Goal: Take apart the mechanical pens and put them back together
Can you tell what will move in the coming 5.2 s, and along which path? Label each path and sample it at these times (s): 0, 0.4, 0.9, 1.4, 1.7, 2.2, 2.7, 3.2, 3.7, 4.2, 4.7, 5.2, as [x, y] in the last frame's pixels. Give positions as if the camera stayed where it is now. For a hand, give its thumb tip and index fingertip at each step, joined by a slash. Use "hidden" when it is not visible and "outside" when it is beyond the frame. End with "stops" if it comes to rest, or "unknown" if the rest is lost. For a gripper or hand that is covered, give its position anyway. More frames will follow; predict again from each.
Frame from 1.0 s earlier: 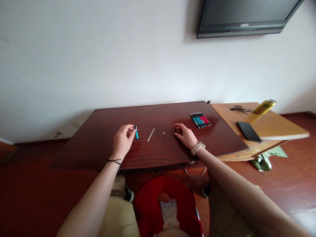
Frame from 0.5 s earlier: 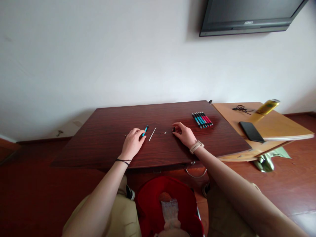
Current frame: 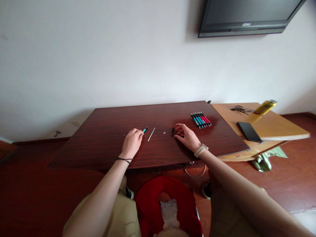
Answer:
turquoise pen barrel: [144, 131] [149, 135] [162, 140] [164, 143] [163, 142] [163, 143] [162, 143] [161, 143] [161, 143] [161, 143] [161, 142] [138, 128]
left hand: [141, 135]/[144, 136] [145, 138]/[147, 135] [156, 142]/[160, 141] [158, 145]/[160, 144] [158, 142]/[157, 140] [158, 142]/[156, 141] [158, 141]/[156, 142] [157, 139]/[156, 141] [157, 139]/[153, 147] [157, 139]/[153, 147] [156, 138]/[154, 143] [139, 127]/[139, 137]
right hand: [176, 136]/[176, 126] [182, 139]/[180, 133] [172, 145]/[169, 137] [171, 146]/[170, 145] stops

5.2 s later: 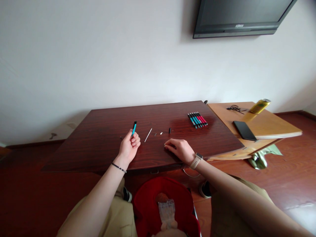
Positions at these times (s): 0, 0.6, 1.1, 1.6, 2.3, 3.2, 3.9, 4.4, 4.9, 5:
turquoise pen barrel: [134, 129] [136, 130] [138, 134] stops
left hand: [134, 128]/[134, 138] [132, 131]/[131, 136] [138, 136]/[135, 138] [139, 137]/[136, 138] [123, 132]/[124, 133] [129, 135]/[131, 135] [126, 133]/[128, 133] [119, 136]/[122, 133] stops
right hand: [166, 147]/[166, 147] [166, 147]/[165, 148] [166, 148]/[165, 148] [166, 148]/[165, 148] [165, 148]/[165, 148] [165, 148]/[165, 149] [167, 147]/[167, 150] [170, 140]/[167, 139] [180, 130]/[178, 129] [182, 130]/[179, 128]

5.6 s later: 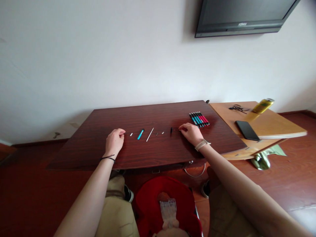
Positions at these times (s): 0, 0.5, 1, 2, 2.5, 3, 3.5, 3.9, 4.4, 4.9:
left hand: [122, 135]/[125, 133] [122, 134]/[124, 131] [122, 135]/[125, 130] [139, 148]/[139, 150] [141, 147]/[142, 149] [143, 147]/[144, 149] [143, 146]/[144, 149] [143, 146]/[143, 149] [143, 146]/[145, 143] [145, 145]/[143, 138]
right hand: [182, 130]/[179, 130] [181, 129]/[177, 130] [180, 130]/[177, 126] [176, 143]/[179, 145] stops

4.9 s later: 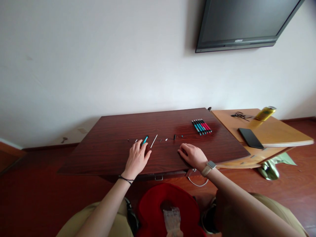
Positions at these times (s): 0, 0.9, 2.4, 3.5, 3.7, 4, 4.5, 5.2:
small white plastic pen plunger: [136, 140] [136, 140] hidden hidden hidden hidden [159, 148] [162, 147]
left hand: [150, 151]/[148, 144] [150, 151]/[149, 144] [136, 147]/[139, 149] [150, 151]/[155, 150] [150, 151]/[155, 150] [154, 151]/[157, 150] [157, 148]/[157, 147] [160, 146]/[159, 145]
right hand: [180, 150]/[183, 153] [180, 150]/[183, 153] [179, 150]/[182, 152] [166, 148]/[162, 143] [166, 148]/[163, 146] [167, 147]/[165, 148] [168, 147]/[167, 148] [166, 147]/[167, 145]

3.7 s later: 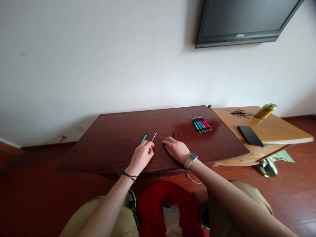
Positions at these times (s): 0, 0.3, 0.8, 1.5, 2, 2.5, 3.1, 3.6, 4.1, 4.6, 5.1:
turquoise pen barrel: [144, 138] [144, 138] [144, 138] [144, 138] [144, 138] [144, 138] [144, 138] [144, 138] [143, 137] [143, 139] [152, 140]
small white plastic pen plunger: hidden hidden [158, 146] [161, 145] [161, 144] [162, 144] [163, 144] [164, 145] [165, 144] [167, 144] [168, 142]
left hand: [149, 149]/[155, 148] [153, 149]/[156, 148] [157, 146]/[156, 144] [159, 144]/[159, 143] [160, 144]/[159, 143] [160, 143]/[160, 142] [164, 146]/[164, 145] [160, 144]/[160, 142] [142, 142]/[144, 141] [141, 139]/[141, 137] [149, 138]/[150, 138]
right hand: [165, 146]/[162, 144] [166, 145]/[165, 146] [168, 145]/[167, 146] [166, 145]/[166, 143] [165, 146]/[166, 144] [165, 145]/[166, 144] [167, 144]/[168, 143] [167, 145]/[168, 142] [167, 145]/[169, 141] [170, 144]/[171, 140] [171, 142]/[173, 138]

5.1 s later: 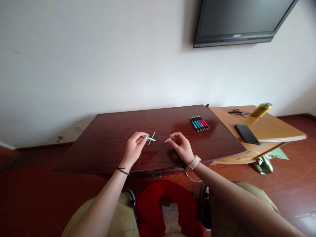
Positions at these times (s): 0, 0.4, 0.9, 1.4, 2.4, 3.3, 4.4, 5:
turquoise pen barrel: [150, 139] [153, 144] [159, 145] [157, 142] hidden [147, 143] [158, 147] [157, 146]
white ink refill: [152, 138] [152, 138] [152, 138] [152, 138] [156, 138] [157, 136] [169, 139] [164, 138]
left hand: [148, 137]/[148, 137] [155, 144]/[158, 140] [160, 146]/[162, 144] [158, 144]/[160, 141] [147, 143]/[146, 144] [150, 143]/[150, 144] [164, 149]/[162, 149] [162, 144]/[162, 144]
right hand: [169, 141]/[171, 137] [168, 142]/[170, 137] [166, 144]/[167, 139] [165, 146]/[162, 143] [167, 147]/[164, 144] [168, 148]/[164, 138] [171, 141]/[165, 137] [162, 153]/[156, 139]

